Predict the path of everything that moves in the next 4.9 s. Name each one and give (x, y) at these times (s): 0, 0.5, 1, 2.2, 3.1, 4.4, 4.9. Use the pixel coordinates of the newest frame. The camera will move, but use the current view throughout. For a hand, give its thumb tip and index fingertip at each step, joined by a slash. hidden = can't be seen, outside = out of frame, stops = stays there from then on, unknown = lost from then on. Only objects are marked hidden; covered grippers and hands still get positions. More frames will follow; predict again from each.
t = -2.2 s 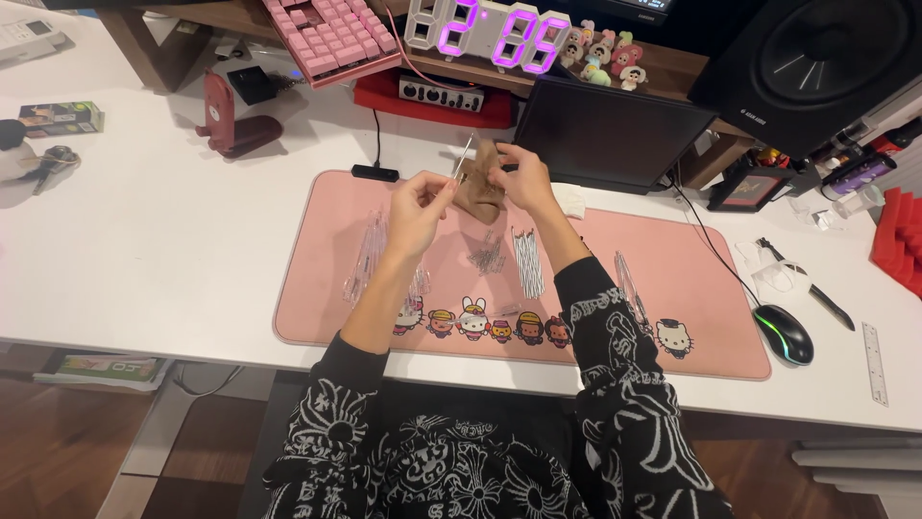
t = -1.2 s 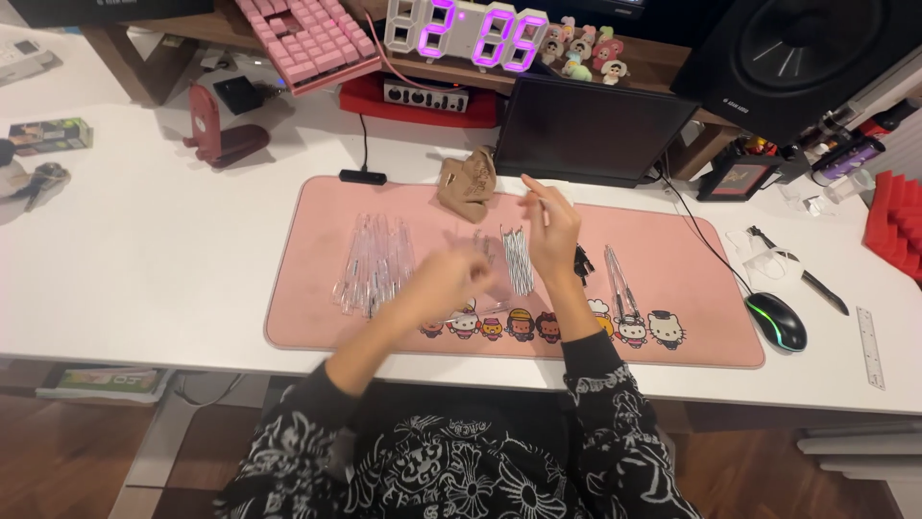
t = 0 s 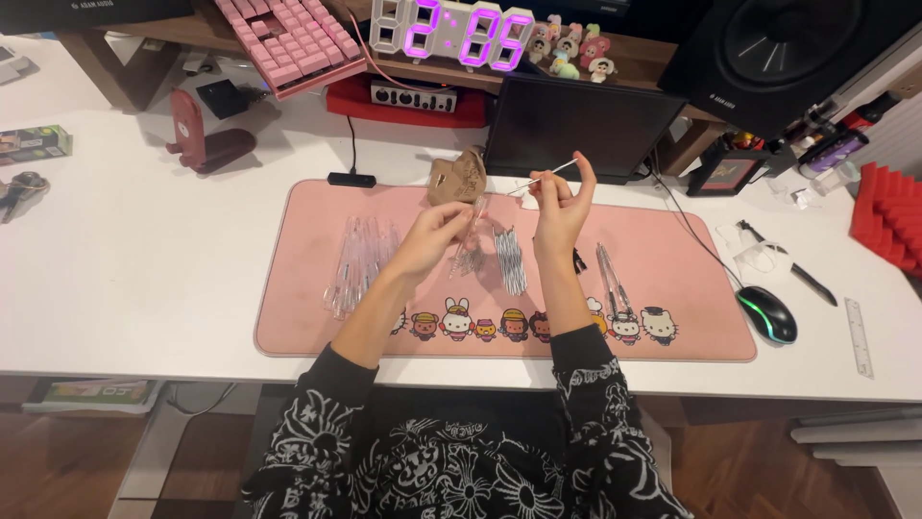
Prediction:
thin white pen refill: (543, 176) (528, 189) (517, 195) (492, 212) (464, 236) (466, 238) (468, 242)
clear pen barrel: (461, 235) (451, 240) (454, 255) (452, 253) (456, 245) (465, 241) (467, 245)
right hand: (549, 176)/(580, 152) (536, 183)/(560, 159) (528, 187)/(553, 159) (517, 194)/(521, 178) (492, 205)/(488, 202) (487, 210)/(478, 201) (491, 218)/(482, 196)

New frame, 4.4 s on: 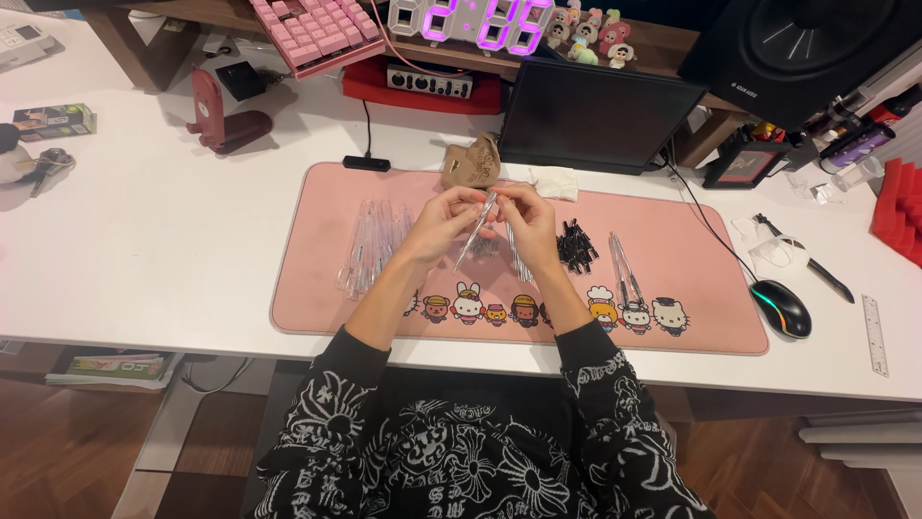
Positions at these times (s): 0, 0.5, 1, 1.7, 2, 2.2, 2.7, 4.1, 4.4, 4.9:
brown cloth pouch: (470, 163) (470, 163) (470, 163) (470, 163) (470, 163) (470, 163) (455, 176) (464, 166) stops
clear pen barrel: (477, 228) (479, 232) (483, 291) (487, 300) stops
black pen plunger: hidden hidden hidden hidden (513, 192) (492, 174) (429, 166) (466, 179) stops
left hand: (484, 211)/(488, 198) (487, 213)/(487, 197) (494, 289)/(499, 282) (495, 300)/(501, 290) (502, 288)/(502, 282) (475, 201)/(466, 200) (436, 185)/(439, 189) (464, 179)/(472, 187) (468, 191)/(473, 198) (459, 187)/(460, 184)
right hand: (499, 197)/(491, 188) (504, 205)/(495, 183) (550, 224)/(557, 224) (541, 204)/(548, 206) (515, 176)/(519, 177) (496, 158)/(492, 158) (457, 146)/(465, 146) (480, 176)/(475, 158) (471, 176)/(476, 154) (471, 179)/(468, 175)

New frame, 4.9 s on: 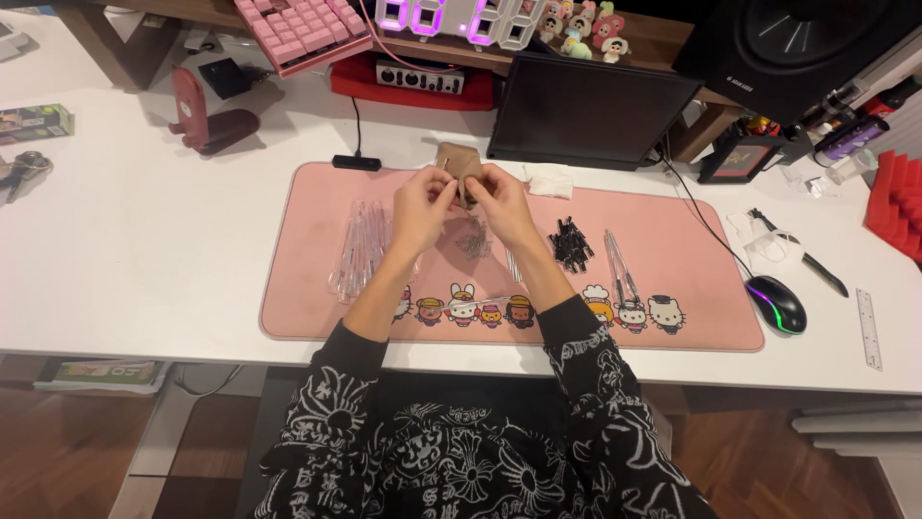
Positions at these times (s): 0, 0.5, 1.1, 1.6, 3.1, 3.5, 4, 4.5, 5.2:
black pen plunger: (460, 186) (458, 183) (463, 187) (455, 179) (448, 167) (465, 182) stops
left hand: (454, 187)/(455, 184) (454, 182)/(456, 175) (460, 185)/(458, 177) (454, 178)/(455, 172) (453, 175)/(455, 165) (462, 185)/(460, 180) (460, 177)/(463, 203) stops

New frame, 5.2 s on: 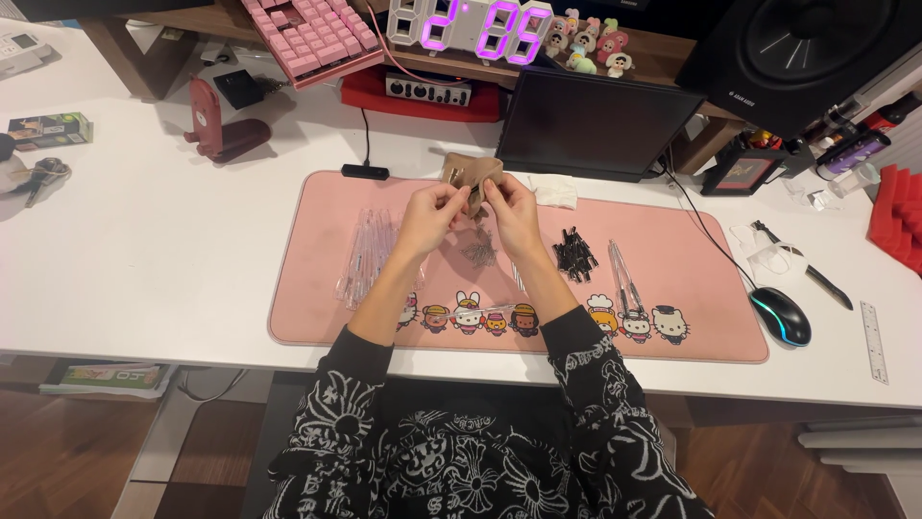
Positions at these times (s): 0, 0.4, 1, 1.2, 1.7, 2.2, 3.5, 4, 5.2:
black pen plunger: (474, 193) (477, 194) (472, 194) (472, 193) (471, 190) (457, 183) (476, 191) (476, 196) (465, 186)
left hand: (468, 190)/(469, 209) (473, 198)/(467, 199) (465, 191)/(468, 210) (466, 190)/(468, 208) (468, 191)/(463, 196) (467, 191)/(463, 182) (473, 200)/(473, 201) (471, 201)/(473, 201) (467, 188)/(465, 183)
right hand: (484, 181)/(478, 178) (484, 181)/(480, 179) (486, 181)/(482, 181) (485, 180)/(480, 180) (482, 181)/(478, 182) (473, 187)/(469, 193) (487, 178)/(482, 188) (477, 182)/(477, 194) (463, 190)/(470, 199)

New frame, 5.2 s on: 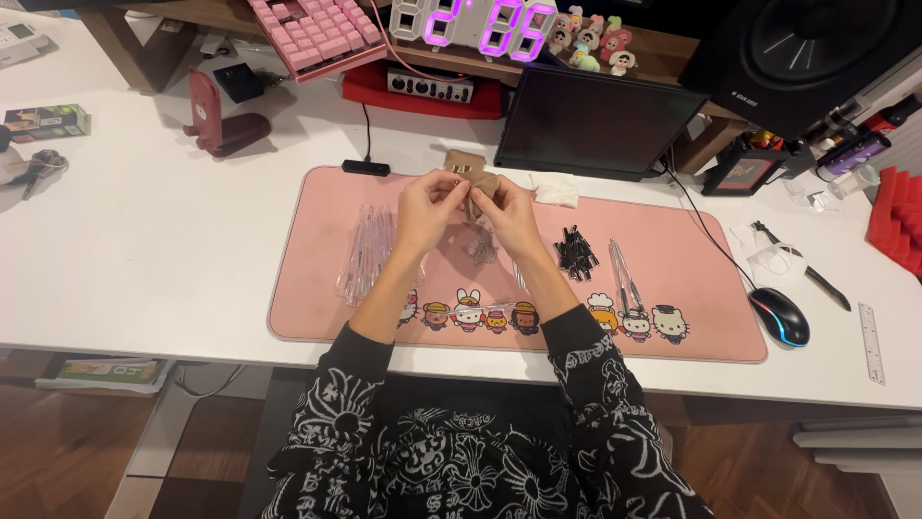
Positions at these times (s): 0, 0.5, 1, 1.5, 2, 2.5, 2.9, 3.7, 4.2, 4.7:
brown cloth pouch: (470, 174) (470, 175) (479, 178) (448, 178) stops
clear pen barrel: (487, 307) (487, 307) (487, 307) (487, 307) (487, 307) (487, 307) (487, 307) (476, 280) (483, 258) (479, 254)
black pen plunger: (467, 185) (463, 182) (442, 165) (475, 191) (481, 213) (476, 221) (508, 188) (514, 187) (516, 193) (505, 202)
left hand: (469, 186)/(467, 181) (454, 175)/(456, 173) (435, 159)/(437, 159) (472, 187)/(471, 183) (481, 193)/(481, 196) (491, 205)/(493, 216) (498, 273)/(492, 263) (505, 259)/(498, 254) (501, 232)/(502, 226) (500, 230)/(499, 223)
right hand: (464, 188)/(471, 197) (471, 186)/(469, 193) (496, 159)/(498, 167) (482, 195)/(480, 184) (498, 191)/(493, 182) (491, 203)/(486, 196) (529, 184)/(525, 177) (534, 182)/(533, 173) (531, 181)/(529, 172) (519, 186)/(515, 178)

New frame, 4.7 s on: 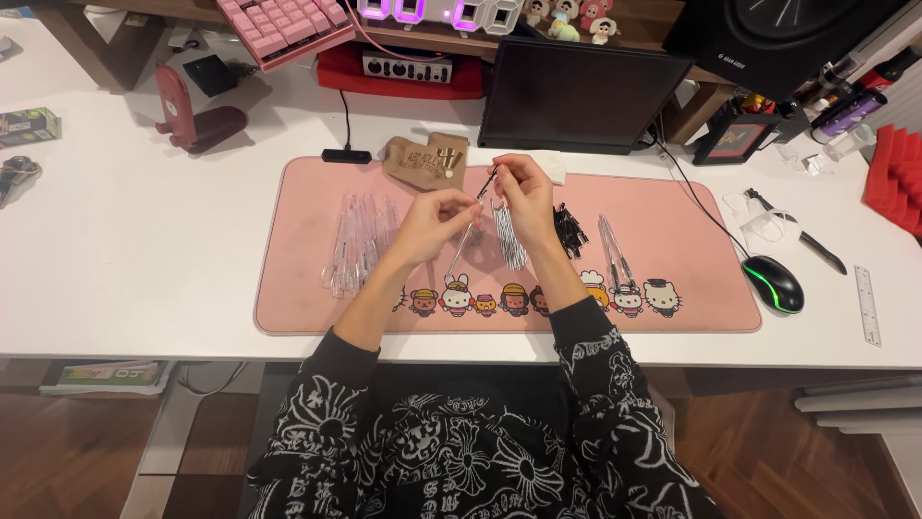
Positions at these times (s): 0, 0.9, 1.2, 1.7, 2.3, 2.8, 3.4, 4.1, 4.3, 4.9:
clear pen barrel: (464, 238) (465, 240) (463, 240) (465, 232) (463, 230) (462, 230) (461, 226) (468, 198) (467, 180) (446, 184)
black pen plunger: (487, 183) (492, 186) (490, 189) (482, 196) (477, 194) (474, 193) (475, 190) (494, 181) (501, 172) (472, 210)
left hand: (483, 212)/(482, 205) (484, 215)/(483, 208) (482, 214)/(482, 207) (479, 209)/(481, 204) (477, 207)/(478, 203) (478, 206)/(477, 200) (476, 201)/(474, 194) (468, 194)/(471, 188) (461, 186)/(456, 171) (434, 168)/(447, 168)
right hand: (501, 166)/(496, 157) (503, 166)/(501, 161) (501, 167)/(500, 163) (483, 181)/(481, 175) (482, 186)/(476, 182) (480, 186)/(472, 187) (480, 186)/(470, 172) (503, 170)/(498, 171) (516, 163)/(511, 163) (475, 224)/(454, 180)

